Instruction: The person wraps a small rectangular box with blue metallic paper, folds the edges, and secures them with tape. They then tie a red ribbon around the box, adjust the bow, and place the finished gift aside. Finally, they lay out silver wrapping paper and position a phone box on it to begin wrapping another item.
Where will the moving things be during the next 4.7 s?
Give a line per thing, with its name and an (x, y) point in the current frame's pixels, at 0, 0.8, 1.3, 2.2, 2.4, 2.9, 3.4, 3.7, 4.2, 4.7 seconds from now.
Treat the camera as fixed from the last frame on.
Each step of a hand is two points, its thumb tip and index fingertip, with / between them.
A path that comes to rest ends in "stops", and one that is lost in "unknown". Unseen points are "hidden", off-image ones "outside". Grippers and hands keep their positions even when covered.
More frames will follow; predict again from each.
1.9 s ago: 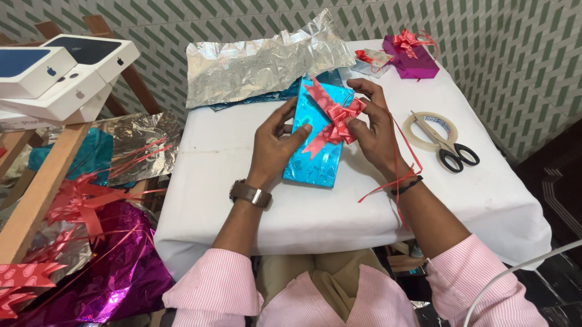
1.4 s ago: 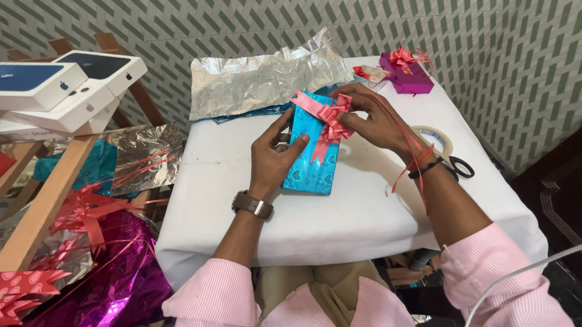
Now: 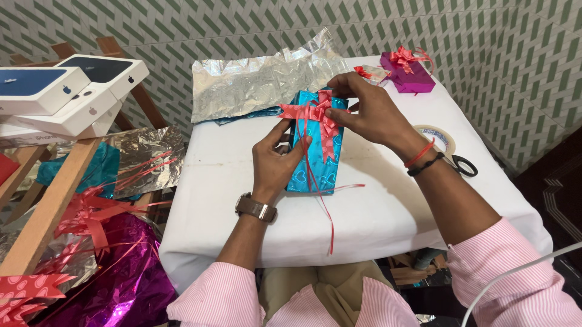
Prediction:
blue gift box with red bow: (317, 144) (273, 120) (291, 128) (302, 110) (290, 102) (299, 110) (295, 123) (300, 126) (303, 123) (302, 119)
left hand: (308, 139)/(293, 118) (265, 123)/(233, 113) (277, 127)/(261, 114) (292, 110)/(274, 90) (283, 97)/(262, 74) (293, 111)/(273, 89) (285, 128)/(277, 120) (292, 137)/(276, 126) (296, 141)/(272, 114) (308, 161)/(268, 109)
right hand: (330, 113)/(333, 86) (284, 208)/(277, 180) (358, 53)/(333, 35) (245, 191)/(256, 172) (237, 188)/(237, 175) (228, 204)/(236, 190) (299, 161)/(304, 153) (318, 147)/(317, 141) (319, 144)/(315, 139) (322, 142)/(319, 138)

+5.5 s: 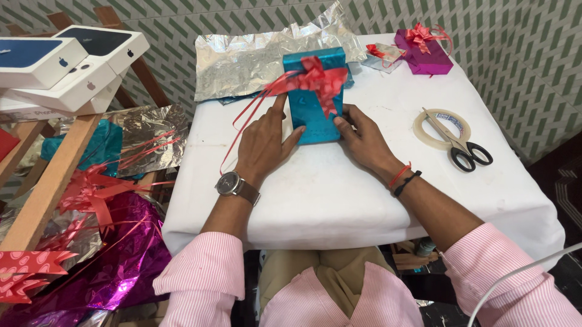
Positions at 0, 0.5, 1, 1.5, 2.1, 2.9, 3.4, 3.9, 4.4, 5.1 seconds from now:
blue gift box with red bow: (315, 97) (323, 93) (328, 94) (355, 66) (331, 82) (313, 94) (310, 100) (306, 100) (313, 91) (300, 98)
left hand: (303, 130)/(280, 91) (281, 115)/(272, 109) (274, 91)/(253, 65) (281, 111)/(278, 91) (303, 109)/(295, 103) (297, 118)/(290, 99) (316, 128)/(293, 100) (311, 123)/(288, 98) (304, 120)/(302, 103) (291, 116)/(292, 107)
right hand: (337, 120)/(332, 113) (349, 109)/(345, 100) (358, 104)/(349, 115) (379, 90)/(353, 93) (358, 101)/(342, 109) (339, 114)/(332, 112) (326, 137)/(324, 118) (317, 144)/(325, 107) (313, 147)/(342, 96) (324, 133)/(339, 113)

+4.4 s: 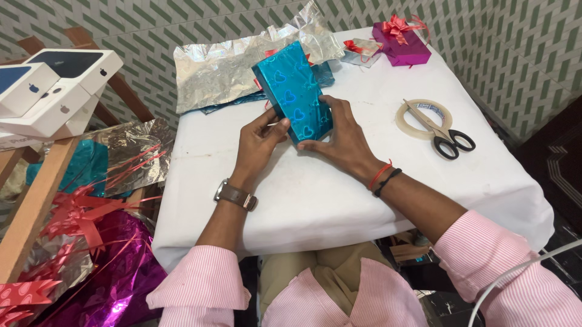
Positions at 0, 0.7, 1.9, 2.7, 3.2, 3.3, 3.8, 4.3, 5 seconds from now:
blue gift box with red bow: (294, 94) (281, 102) (289, 107) (303, 117) (299, 99) (291, 97) (297, 103) (296, 103) (283, 96)
left hand: (286, 124)/(284, 106) (275, 120)/(275, 110) (264, 109)/(272, 98) (273, 128)/(278, 100) (275, 120)/(265, 96) (273, 115)/(256, 98) (267, 121)/(265, 92) (272, 121)/(276, 104) (286, 124)/(282, 118)
right hand: (298, 150)/(324, 96) (308, 135)/(321, 114) (309, 130)/(310, 104) (307, 133)/(327, 103) (323, 121)/(331, 96) (318, 117)/(334, 97) (325, 116)/(322, 88) (333, 112)/(327, 86) (299, 146)/(310, 97)

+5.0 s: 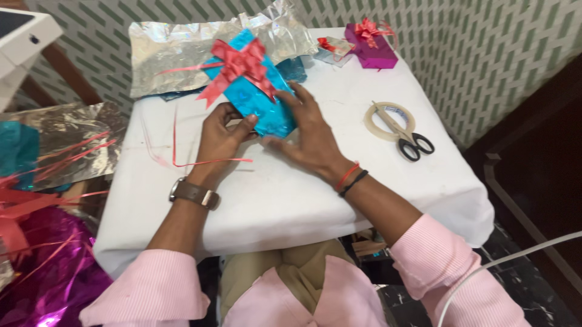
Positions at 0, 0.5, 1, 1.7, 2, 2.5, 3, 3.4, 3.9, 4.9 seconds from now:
blue gift box with red bow: (252, 86) (296, 54) (396, 33) (383, 49) (382, 51) (376, 55) stops
silver wrapping sheet with blue reverse: (184, 59) (184, 59) (184, 59) (184, 59) (184, 59) (184, 59) (184, 59) (184, 59) (191, 52) (223, 144)
left hand: (254, 118)/(249, 111) (261, 119)/(259, 118) (256, 122)/(254, 126) (256, 122)/(254, 125) (256, 123)/(253, 127) (235, 118)/(236, 122) (236, 114)/(236, 120) (230, 109)/(230, 113) (165, 92)/(166, 94) (276, 245)/(256, 190)
right hand: (267, 141)/(280, 90) (297, 114)/(322, 59) (383, 68)/(417, 37) (374, 76)/(407, 51) (375, 75)/(409, 48) (312, 87)/(318, 57) (252, 100)/(253, 69) (251, 87)/(246, 56) (250, 67)/(246, 34) (304, 150)/(309, 130)

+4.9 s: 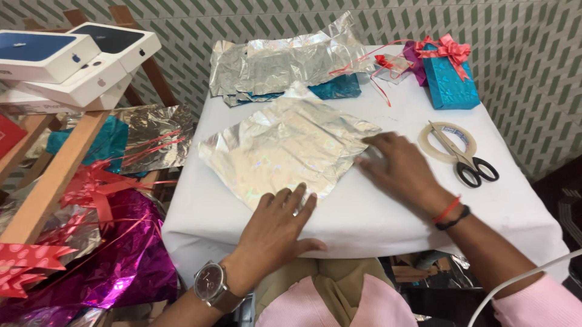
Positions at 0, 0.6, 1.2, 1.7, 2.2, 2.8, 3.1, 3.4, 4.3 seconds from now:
silver wrapping sheet with blue reverse: (286, 150) (322, 159) (328, 162) (325, 160) (326, 158) (332, 167) (326, 160) stops
left hand: (324, 250)/(312, 196) (349, 254)/(368, 208) (345, 253)/(372, 208) (345, 251)/(369, 207) (347, 248)/(368, 204) (345, 254)/(356, 200) (330, 248)/(334, 200) (333, 244)/(334, 200) (329, 241)/(335, 198)
right hand: (361, 164)/(367, 145) (338, 163)/(335, 142) (345, 129)/(348, 110) (327, 145)/(325, 119) (305, 166)/(300, 136) (303, 164)/(297, 132) (308, 178)/(305, 144) (311, 185)/(301, 147) (345, 148)/(349, 123)

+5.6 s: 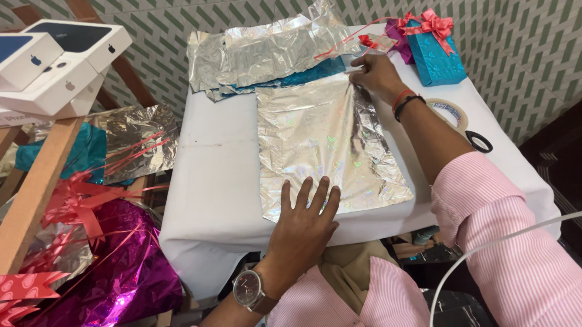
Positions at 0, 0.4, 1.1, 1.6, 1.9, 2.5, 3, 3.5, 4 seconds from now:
right hand: (351, 78)/(354, 66) (355, 77)/(356, 64) (358, 70)/(362, 77) (358, 81)/(361, 63) (359, 76)/(362, 59) (355, 78)/(363, 62) (362, 78)/(368, 59) (365, 78)/(367, 64) (359, 86)/(358, 66)

